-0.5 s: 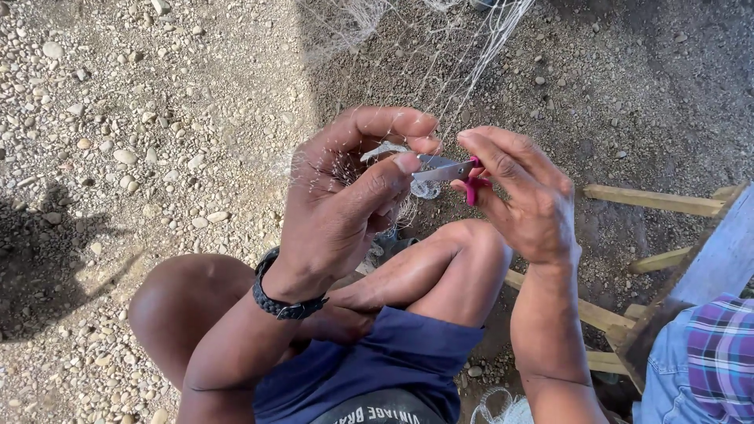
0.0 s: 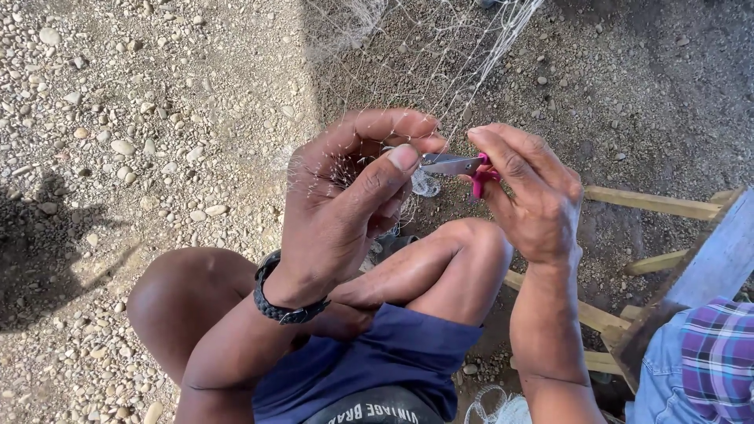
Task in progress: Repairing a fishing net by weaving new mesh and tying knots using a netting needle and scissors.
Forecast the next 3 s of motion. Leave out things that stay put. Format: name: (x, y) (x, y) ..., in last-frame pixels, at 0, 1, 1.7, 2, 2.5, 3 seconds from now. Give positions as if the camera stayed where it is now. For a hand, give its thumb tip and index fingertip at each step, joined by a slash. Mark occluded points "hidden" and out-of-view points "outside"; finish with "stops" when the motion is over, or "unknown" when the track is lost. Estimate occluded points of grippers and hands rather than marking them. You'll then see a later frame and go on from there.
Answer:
pink-handled scissors: (467, 167) (468, 182) (460, 163) (461, 162) (464, 162) (339, 364)
translucent white fishing net: (395, 92) (399, 107) (405, 106) (404, 107) (402, 104) (382, 53)
left hand: (408, 151)/(425, 130) (421, 169)/(431, 140) (424, 177)/(431, 146) (425, 178)/(433, 142) (423, 177)/(410, 116) (397, 109)/(396, 63)
right hand: (474, 162)/(474, 134) (447, 182)/(479, 141) (456, 166)/(478, 134) (460, 160)/(482, 134) (466, 154)/(482, 138) (365, 369)/(353, 345)

